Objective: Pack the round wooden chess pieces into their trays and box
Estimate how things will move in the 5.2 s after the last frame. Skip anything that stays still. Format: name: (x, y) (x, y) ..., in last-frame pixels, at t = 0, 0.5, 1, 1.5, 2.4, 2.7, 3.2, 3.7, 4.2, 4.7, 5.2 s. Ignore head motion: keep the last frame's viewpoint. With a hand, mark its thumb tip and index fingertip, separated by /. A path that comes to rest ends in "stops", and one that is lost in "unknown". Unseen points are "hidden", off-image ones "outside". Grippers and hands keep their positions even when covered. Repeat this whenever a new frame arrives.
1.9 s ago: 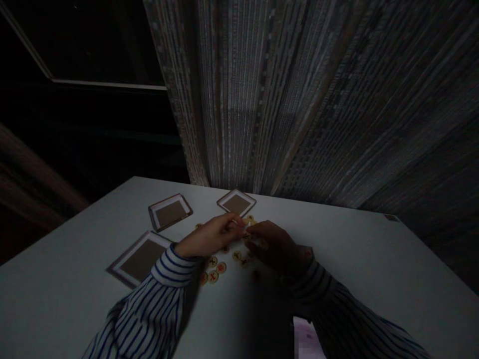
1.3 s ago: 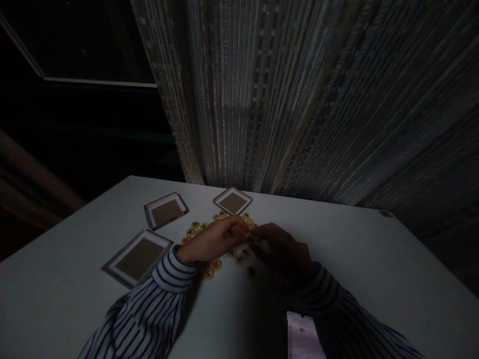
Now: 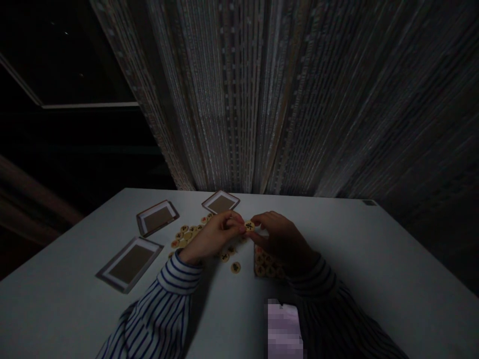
round wooden chess piece: (249, 226) (259, 220) (264, 225) (266, 229) (268, 232) (270, 235) (275, 239) (282, 242) hidden hidden hidden
left hand: (248, 230)/(244, 227) (257, 221)/(257, 219) (260, 223)/(264, 222) (264, 227)/(266, 225) (265, 231)/(265, 225) (266, 234)/(266, 228) (261, 235)/(264, 227) (256, 237)/(260, 228) (259, 239)/(259, 230) stops
right hand: (248, 234)/(251, 228) (263, 228)/(262, 223) (266, 232)/(264, 224) (268, 237)/(268, 228) (271, 239)/(266, 231) (274, 242)/(268, 236) (279, 245)/(274, 242) (285, 248)/(282, 245) stops

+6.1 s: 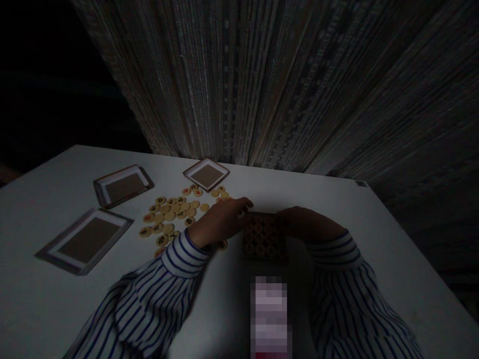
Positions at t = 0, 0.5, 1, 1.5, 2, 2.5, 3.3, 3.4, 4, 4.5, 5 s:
left hand: (252, 217)/(253, 208) (253, 217)/(253, 209) (252, 219)/(253, 209) (253, 219)/(253, 210) (252, 220)/(253, 210) (244, 212)/(246, 216) (239, 204)/(237, 210) (239, 203)/(237, 209) (232, 198)/(233, 204) (230, 199)/(235, 192) (227, 209)/(225, 209)
right hand: (280, 227)/(272, 226) (281, 228)/(275, 228) (281, 227)/(274, 227) (281, 228)/(273, 227) (281, 227)/(274, 226) (283, 214)/(283, 217) (280, 202)/(284, 208) (280, 202)/(284, 208) (278, 202)/(276, 206) (275, 198)/(269, 195) (271, 200)/(265, 196)

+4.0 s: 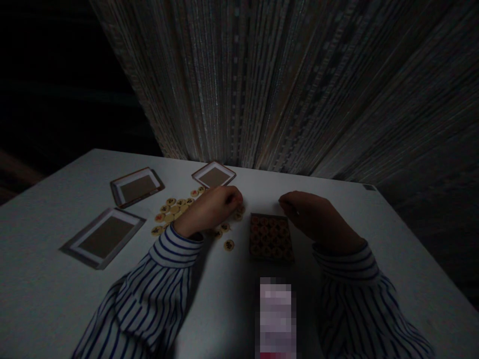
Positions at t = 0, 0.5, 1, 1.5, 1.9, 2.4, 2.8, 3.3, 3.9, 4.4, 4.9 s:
round wooden chess piece: hidden hidden hidden hidden hidden hidden hidden (241, 209) (246, 209) (249, 209) (255, 209)
left hand: (239, 200)/(240, 205) (237, 201)/(242, 194) (234, 211)/(232, 210) (234, 215)/(231, 215) (239, 216)/(235, 213) (240, 217)/(235, 215) (239, 217)/(237, 216) (242, 212)/(238, 211) (246, 214)/(242, 213) (248, 212)/(246, 213) (252, 215)/(253, 211)
right hand: (285, 204)/(282, 208) (282, 200)/(276, 197) (277, 203)/(272, 199) (276, 208)/(271, 203) (273, 210)/(267, 204) (266, 217)/(260, 210) (267, 216)/(260, 210) (268, 217)/(261, 210) stops

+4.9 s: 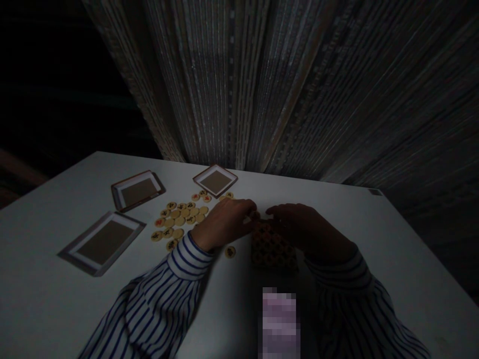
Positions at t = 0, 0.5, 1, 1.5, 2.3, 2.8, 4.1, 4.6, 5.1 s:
round wooden chess piece: (257, 215) (264, 216) (271, 218) (276, 217) (274, 215) (276, 219) hidden hidden hidden
left hand: (254, 222)/(254, 218) (259, 224)/(263, 217) (270, 224)/(273, 221) (272, 224)/(278, 214) (270, 218)/(271, 210) (269, 218)/(270, 210) (258, 218)/(259, 211) (256, 221)/(257, 213) (257, 223)/(257, 214)
right hand: (268, 222)/(267, 215) (271, 221)/(267, 218) (275, 220)/(275, 221) (277, 218)/(281, 221) (275, 222)/(273, 217) (278, 226)/(275, 221) (283, 229)/(277, 227) (280, 232)/(276, 231) (277, 232)/(273, 230)

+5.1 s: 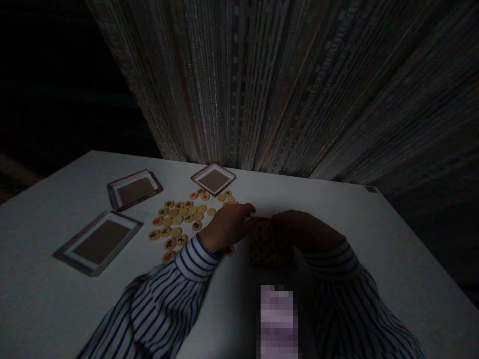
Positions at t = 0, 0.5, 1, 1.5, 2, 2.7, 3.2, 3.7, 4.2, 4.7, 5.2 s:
left hand: (256, 220)/(255, 212) (256, 221)/(256, 214) (257, 221)/(256, 215) (257, 222)/(255, 214) (256, 222)/(255, 214) (257, 221)/(256, 215) (254, 220)/(255, 215) (241, 198)/(240, 203) (224, 184)/(230, 185) (185, 202)/(191, 201) (193, 218)/(201, 213)
right hand: (276, 230)/(271, 228) (275, 231)/(268, 229) (273, 231)/(266, 229) (275, 230)/(268, 229) (276, 231)/(272, 230) (277, 231)/(270, 230) (283, 219)/(281, 222) (284, 197)/(281, 198) (271, 201)/(265, 200) (246, 204)/(244, 207) (246, 197)/(242, 199)

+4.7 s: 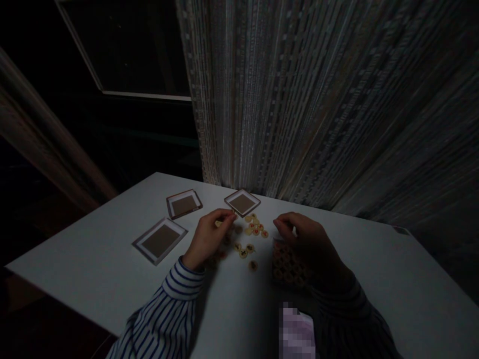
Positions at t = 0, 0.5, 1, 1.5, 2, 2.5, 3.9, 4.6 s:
round wooden chess piece: (238, 246) (238, 246) (238, 246) (238, 245) (237, 236) (234, 233) (262, 255) (289, 227)
left hand: (235, 216)/(236, 217) (232, 231)/(236, 228) (234, 250)/(241, 241) (235, 249)/(242, 241) (235, 242)/(241, 232) (237, 237)/(239, 229) (265, 249)/(261, 253) (290, 226)/(294, 219)
right hand: (277, 223)/(275, 226) (277, 219)/(272, 220) (272, 225)/(267, 227) (271, 226)/(267, 227) (272, 226)/(267, 228) (273, 227)/(269, 229) (296, 236)/(289, 236) (306, 233)/(300, 231)

